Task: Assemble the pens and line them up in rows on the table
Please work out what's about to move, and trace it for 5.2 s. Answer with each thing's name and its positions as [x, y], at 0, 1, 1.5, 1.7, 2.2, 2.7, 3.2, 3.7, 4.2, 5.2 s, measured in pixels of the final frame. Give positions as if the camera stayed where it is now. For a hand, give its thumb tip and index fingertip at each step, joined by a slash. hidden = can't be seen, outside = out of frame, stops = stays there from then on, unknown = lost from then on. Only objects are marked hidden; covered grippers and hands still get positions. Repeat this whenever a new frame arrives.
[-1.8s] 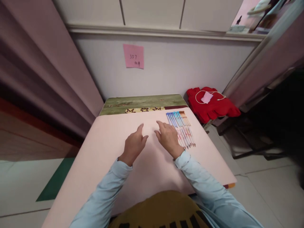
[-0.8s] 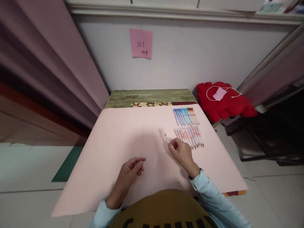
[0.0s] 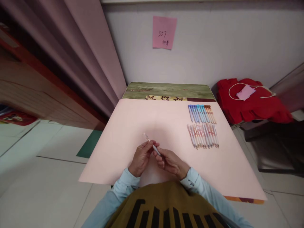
white pen with orange pattern: [151, 144] [146, 146] [146, 143] [148, 144] [138, 138] [141, 142] [126, 142] [127, 148] [128, 147] [129, 145]
white pen with pink pattern: [191, 136] [191, 136] [191, 136] [191, 136] [191, 136] [191, 136] [191, 136] [191, 136] [189, 133] [177, 135]
thin white pen refill: hidden hidden hidden hidden [150, 147] [147, 144] [128, 152] [125, 153] [126, 151] [127, 152]
left hand: [153, 142]/[155, 143] [147, 141]/[148, 143] [147, 141]/[148, 143] [148, 141]/[149, 143] [143, 138]/[143, 140] [148, 143]/[146, 145] [129, 142]/[127, 149] [127, 147]/[124, 154] [125, 149]/[123, 149] [130, 149]/[127, 152]
right hand: [156, 147]/[155, 155] [153, 151]/[152, 151] [155, 147]/[153, 153] [154, 148]/[153, 154] [154, 152]/[156, 152] [154, 149]/[153, 155] [145, 148]/[146, 150] [154, 151]/[153, 153] [191, 140]/[195, 140] [181, 142]/[183, 144]

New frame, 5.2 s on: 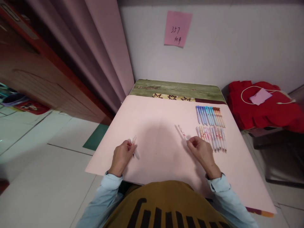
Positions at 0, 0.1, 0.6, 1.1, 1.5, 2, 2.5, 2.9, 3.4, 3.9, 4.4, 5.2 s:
white pen with pink pattern: [183, 135] [171, 140] [160, 143] [154, 144] [153, 142] [149, 140] [147, 139] [148, 140] [136, 134] [126, 138] [129, 136] [139, 140]
thin white pen refill: hidden hidden hidden hidden hidden hidden hidden hidden [149, 145] [149, 140] [143, 141] [132, 142]
left hand: [135, 145]/[132, 148] [136, 144]/[133, 148] [133, 142]/[131, 144] [146, 138]/[149, 139] [152, 139]/[157, 139] [150, 139]/[152, 139] [150, 139]/[152, 138] [150, 139]/[152, 139] [143, 136]/[142, 138] [131, 139]/[131, 140] [135, 140]/[134, 143] [130, 142]/[128, 143]
right hand: [187, 143]/[189, 145] [178, 145]/[179, 148] [165, 151]/[163, 149] [157, 149]/[154, 149] [157, 147]/[154, 155] [157, 143]/[153, 154] [155, 146]/[152, 147] [156, 144]/[151, 150] [152, 152]/[157, 152] [154, 145]/[153, 152] [146, 160]/[148, 165] [166, 147]/[165, 150]

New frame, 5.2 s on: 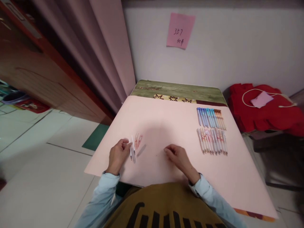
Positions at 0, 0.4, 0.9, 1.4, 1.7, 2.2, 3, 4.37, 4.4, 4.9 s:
white pen with lilac pattern: [200, 141] [201, 136] [164, 141] [153, 143] [151, 142] [151, 140] [148, 141] [131, 139] [131, 139] [135, 138]
left hand: [131, 143]/[129, 144] [132, 142]/[129, 144] [138, 141]/[139, 141] [151, 138]/[155, 138] [152, 140]/[154, 141] [152, 137]/[154, 138] [150, 138]/[149, 139] [134, 141]/[131, 146] stops
right hand: [167, 149]/[166, 152] [201, 142]/[205, 145] [172, 143]/[170, 144] [157, 146]/[154, 154] [155, 151]/[153, 154] [156, 148]/[154, 148] [153, 152]/[157, 150] [150, 156]/[148, 147] [150, 157]/[149, 147] [164, 148]/[163, 147]

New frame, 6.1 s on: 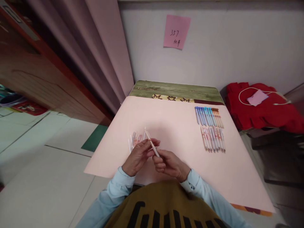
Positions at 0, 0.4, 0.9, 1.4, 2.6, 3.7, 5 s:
white pen with peach pattern: [152, 143] [149, 143] [148, 141] [148, 141] [125, 131] [124, 142] [123, 142]
left hand: [151, 141]/[155, 141] [150, 140]/[152, 142] [148, 138]/[150, 139] [148, 138]/[149, 139] [131, 133]/[130, 134] [122, 148]/[121, 144] [117, 146]/[118, 143]
right hand: [156, 148]/[153, 157] [153, 152]/[153, 156] [155, 146]/[153, 149] [155, 146]/[152, 153] [155, 148]/[152, 148] [135, 174]/[138, 169] [165, 141]/[167, 146]

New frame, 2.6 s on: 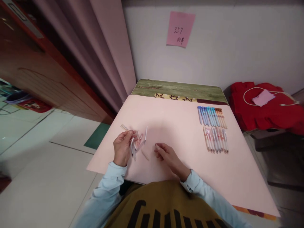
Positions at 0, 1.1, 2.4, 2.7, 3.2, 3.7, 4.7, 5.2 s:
white pen with peach pattern: [127, 130] [125, 140] stops
white pen with orange pattern: [206, 139] [206, 139] [206, 139] [207, 134] [194, 134] [171, 139] [160, 137] [157, 136]
left hand: [133, 131]/[132, 133] [123, 146]/[123, 142] [119, 144]/[120, 141] [123, 139]/[122, 137] [162, 141]/[162, 140] [168, 136]/[172, 136] [162, 136]/[162, 138] [159, 134]/[159, 137]
right hand: [156, 147]/[154, 147] [136, 173]/[139, 167] [166, 141]/[169, 146] [204, 141]/[210, 144] [195, 142]/[196, 144] [172, 145]/[167, 149] [165, 144]/[162, 150] [164, 147]/[164, 147]

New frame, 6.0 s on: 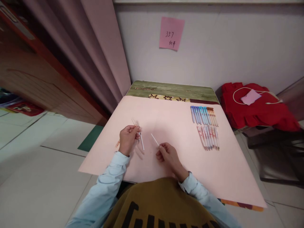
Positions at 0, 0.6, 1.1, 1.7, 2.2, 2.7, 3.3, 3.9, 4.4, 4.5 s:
white pen with orange pattern: [136, 124] [152, 133] stops
white patterned pen: [202, 137] [202, 137] [202, 137] [203, 132] [160, 139] [157, 137] [155, 134] [153, 134] [142, 127] [137, 126]
thin white pen refill: [155, 140] [147, 138] [150, 132] stops
left hand: [141, 128]/[139, 129] [148, 130]/[147, 136] [143, 130]/[140, 131] [146, 132]/[145, 134] [160, 135]/[163, 137] [157, 133]/[159, 135] [156, 132]/[158, 133] [154, 133]/[155, 134] [145, 128]/[146, 130] [143, 128]/[143, 130]
right hand: [158, 146]/[158, 149] [152, 145]/[154, 147] [174, 137]/[173, 139] [204, 137]/[206, 140] [163, 144]/[158, 150] [162, 141]/[157, 151] [161, 142]/[159, 146] [159, 142]/[157, 149] [154, 147]/[156, 151] [154, 146]/[156, 152]

